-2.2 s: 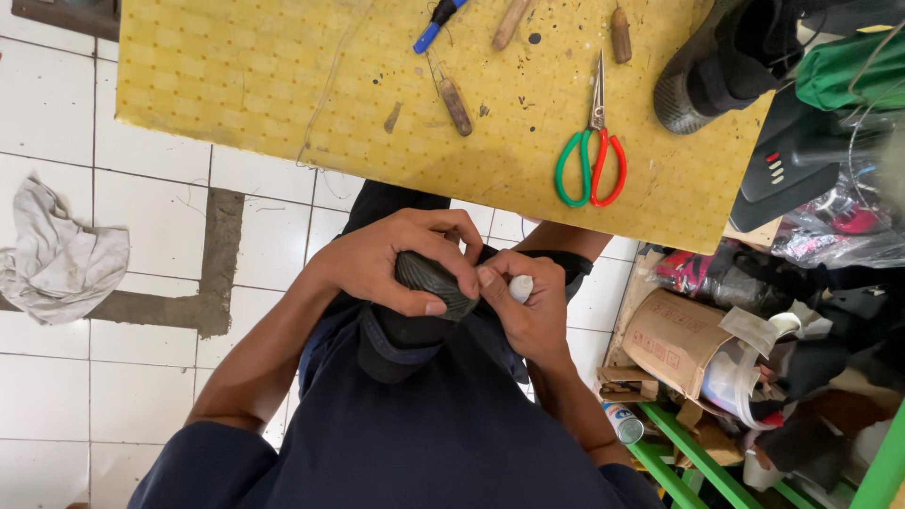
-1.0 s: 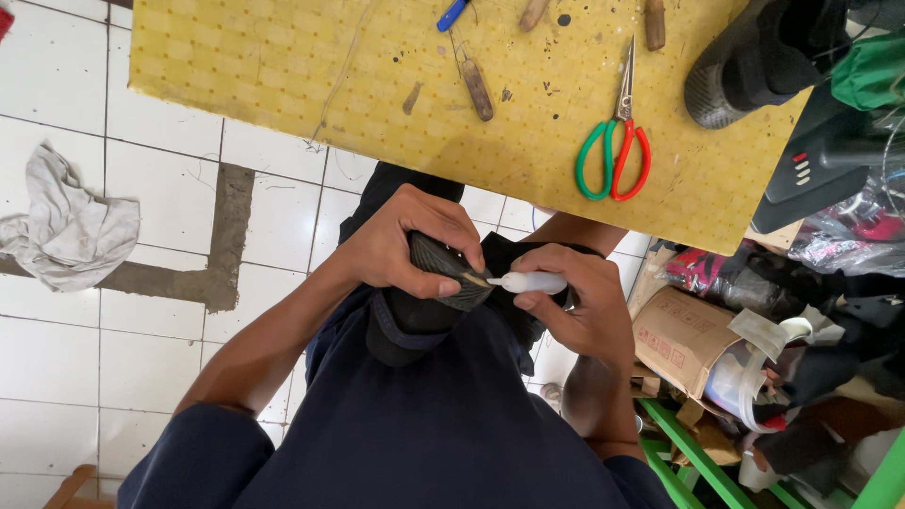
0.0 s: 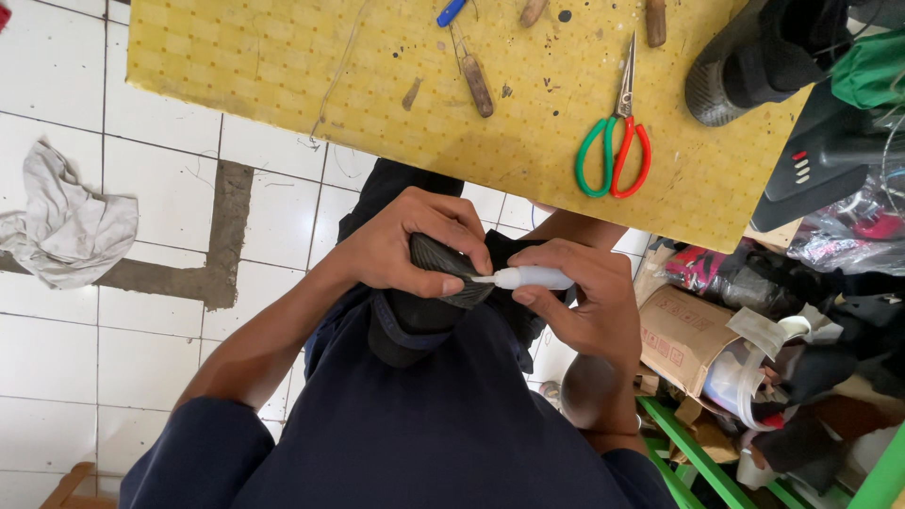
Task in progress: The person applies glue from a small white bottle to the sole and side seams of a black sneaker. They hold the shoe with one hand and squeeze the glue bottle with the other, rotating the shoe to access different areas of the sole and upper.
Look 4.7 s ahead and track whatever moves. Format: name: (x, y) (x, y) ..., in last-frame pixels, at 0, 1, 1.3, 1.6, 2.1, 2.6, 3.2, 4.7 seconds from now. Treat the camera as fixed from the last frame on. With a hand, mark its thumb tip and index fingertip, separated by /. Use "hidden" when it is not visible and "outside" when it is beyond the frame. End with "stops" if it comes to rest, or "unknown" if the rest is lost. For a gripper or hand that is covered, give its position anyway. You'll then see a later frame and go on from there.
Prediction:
small white glue bottle: (533, 279) (540, 272) (539, 272) (540, 272) (538, 282) (540, 288) (539, 292) (511, 268)
left hand: (470, 293)/(491, 274) (481, 277)/(490, 262) (487, 280)/(496, 264) (486, 280)/(495, 263) (480, 284)/(491, 268) (475, 290)/(485, 273) (478, 294)/(489, 280) (447, 269)/(469, 241)
right hand: (517, 292)/(513, 273) (532, 289)/(525, 268) (520, 287)/(526, 264) (519, 285)/(524, 263) (518, 290)/(524, 270) (519, 299)/(523, 276) (517, 301)/(524, 280) (470, 286)/(478, 245)

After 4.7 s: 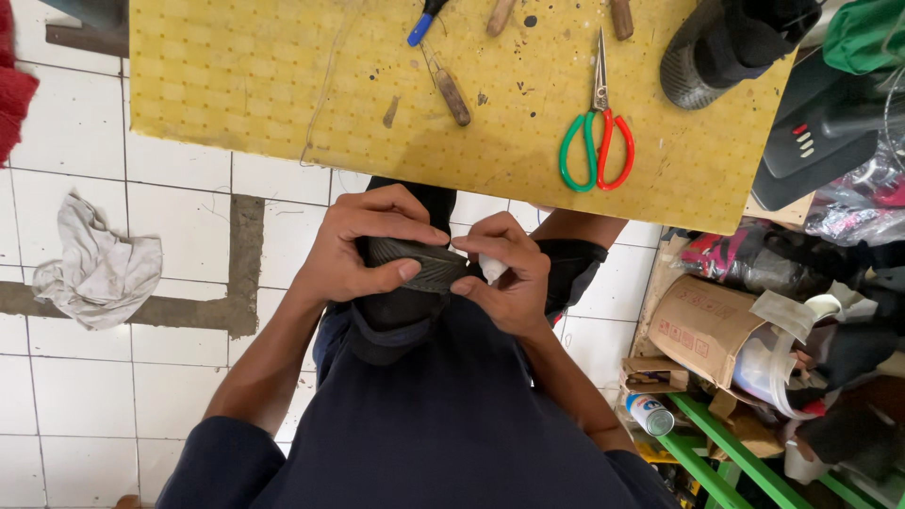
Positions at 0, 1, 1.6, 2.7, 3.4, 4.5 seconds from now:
black sneaker with grey sole: (403, 293) (403, 299) (407, 302) (406, 294) (411, 263) (417, 250)
small white glue bottle: (492, 267) (489, 279) (503, 284) (489, 273) (493, 250) (495, 238)
left hand: (424, 273)/(444, 245) (434, 273)/(436, 269) (449, 273)/(459, 260) (450, 276)/(460, 259) (456, 236)/(458, 226) (454, 232)/(460, 206)
right hand: (454, 289)/(459, 248) (446, 280)/(445, 262) (463, 279)/(469, 260) (452, 273)/(468, 245) (457, 248)/(471, 223) (457, 233)/(470, 208)

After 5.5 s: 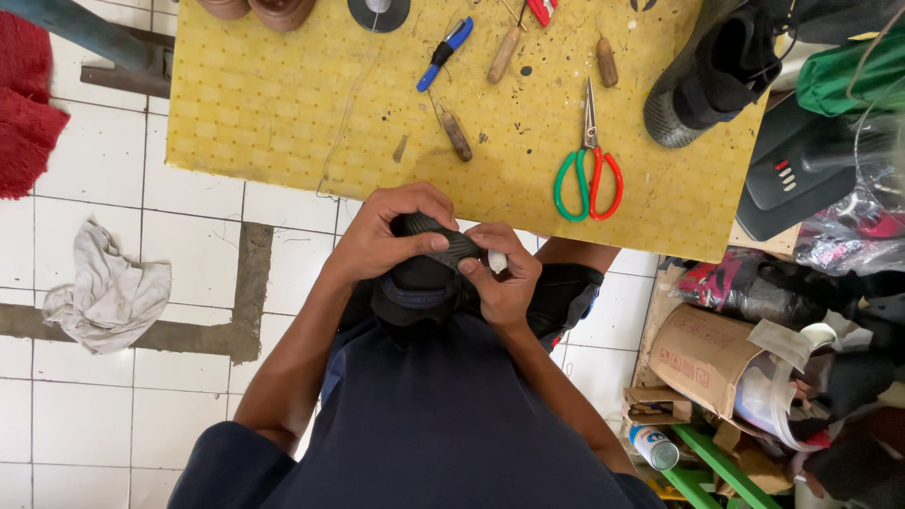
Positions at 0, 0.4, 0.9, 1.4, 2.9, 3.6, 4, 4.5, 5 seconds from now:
left hand: (453, 249)/(456, 234) (454, 248)/(464, 238) (456, 269)/(462, 251) (458, 270)/(462, 255) (452, 266)/(458, 252) (448, 260)/(451, 245) stops

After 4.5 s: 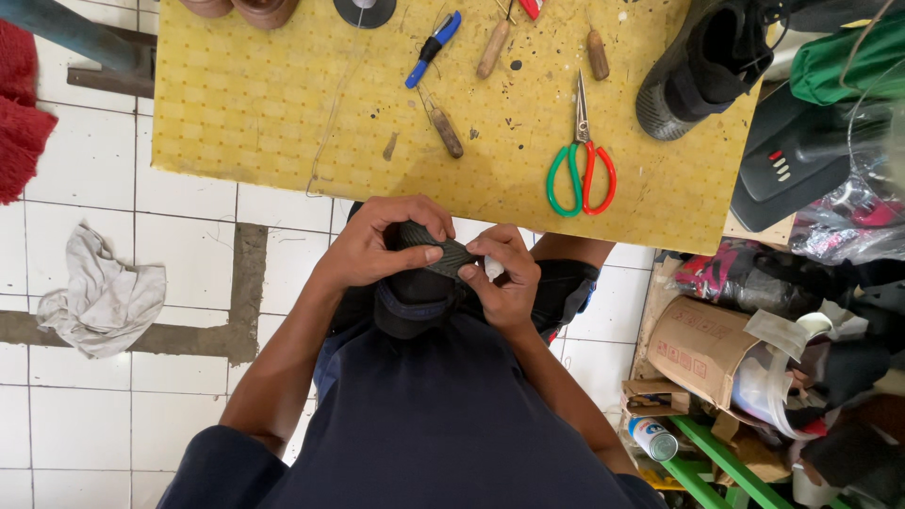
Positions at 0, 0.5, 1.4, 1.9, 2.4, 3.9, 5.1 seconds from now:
left hand: (445, 259)/(443, 249) (442, 258)/(440, 248) (444, 258)/(441, 248) (453, 258)/(451, 247) (463, 263)/(460, 254) (460, 266)/(459, 261) (448, 347)/(448, 296)
right hand: (464, 272)/(470, 254) (461, 271)/(468, 254) (462, 271)/(469, 255) (467, 268)/(474, 251) (470, 271)/(472, 257) (468, 278)/(470, 261) (456, 288)/(483, 254)

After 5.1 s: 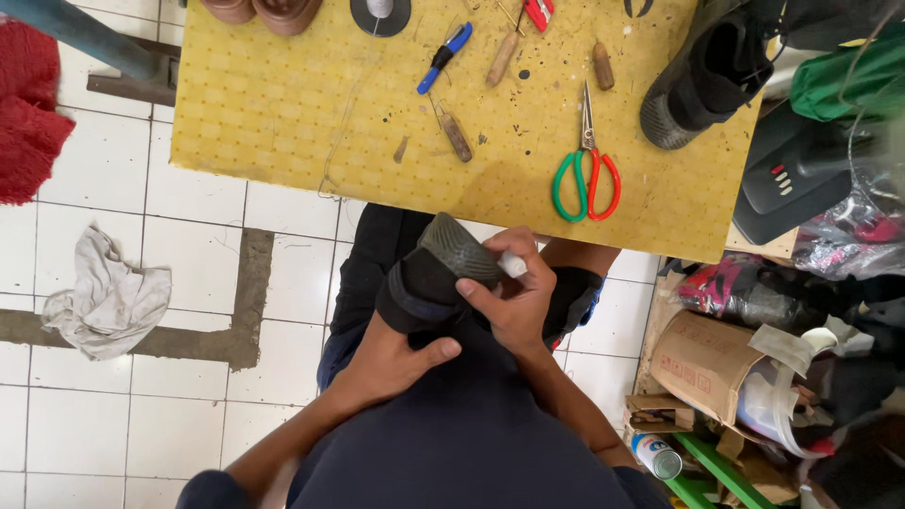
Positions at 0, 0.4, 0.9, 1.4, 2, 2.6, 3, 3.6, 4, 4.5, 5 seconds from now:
black sneaker with grey sole: (436, 274) (430, 265) (419, 274) (424, 274) (420, 283) (425, 286) (424, 282) (418, 282) (426, 287) stops
small white glue bottle: (512, 263) (595, 299) (600, 308) (607, 310) (613, 322) (621, 328) (615, 311) (628, 317) (627, 317) (618, 293) (627, 314)
left hand: (456, 343)/(456, 294) (457, 306)/(448, 284) (460, 311)/(445, 310) (457, 315)/(439, 319) (457, 340)/(426, 325) (468, 337)/(432, 309) (468, 334)/(424, 310) (471, 319)/(409, 352) (479, 332)/(420, 342) (474, 323)/(425, 326) (479, 321)/(415, 349)
right hand: (465, 286)/(492, 254) (531, 290)/(527, 280) (520, 294)/(519, 294) (519, 302)/(521, 304) (529, 318)/(535, 333) (536, 321)/(542, 344) (540, 313)/(549, 321) (552, 304)/(555, 315) (552, 309)/(558, 322) (592, 314)/(611, 289) (590, 327)/(595, 295)

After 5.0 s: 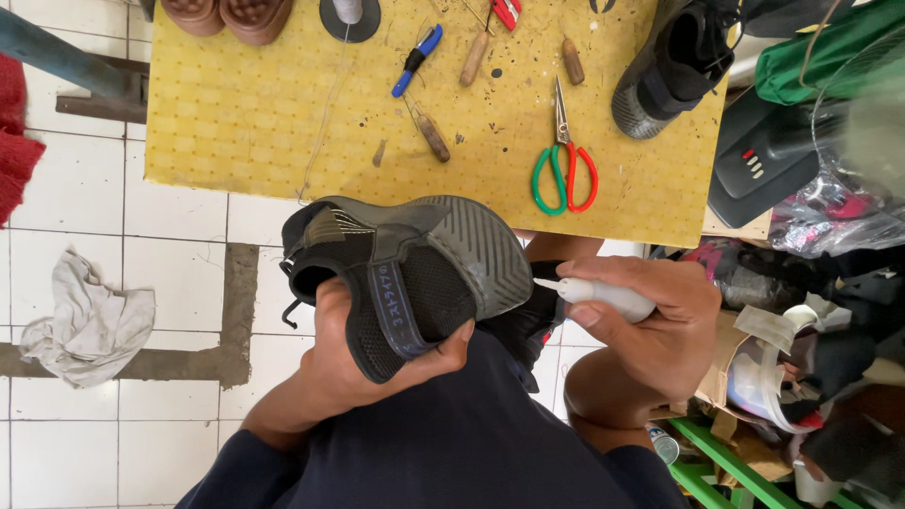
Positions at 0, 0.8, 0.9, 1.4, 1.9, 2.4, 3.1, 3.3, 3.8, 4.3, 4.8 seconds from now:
small white glue bottle: (607, 297) (605, 298) (606, 300) (608, 299) (608, 300) (608, 300) (614, 298) (629, 299) (584, 269) (593, 256) (576, 258)
left hand: (463, 313)/(401, 344) (458, 309)/(405, 344) (462, 311)/(408, 338) (461, 308)/(406, 344) (460, 309)/(404, 347) (461, 303)/(409, 345) (465, 310)/(405, 352) (465, 307)/(414, 335) (452, 334)/(465, 340) (465, 322)/(416, 338) (462, 309)/(460, 331)
right hand: (572, 312)/(575, 280) (567, 310)/(573, 281) (568, 308)/(571, 284) (572, 307)/(567, 285) (572, 309)/(566, 284) (573, 309)/(568, 284) (583, 309)/(574, 285) (599, 310)/(591, 284) (565, 295)/(566, 263) (584, 268)/(593, 245) (531, 282)/(548, 247)

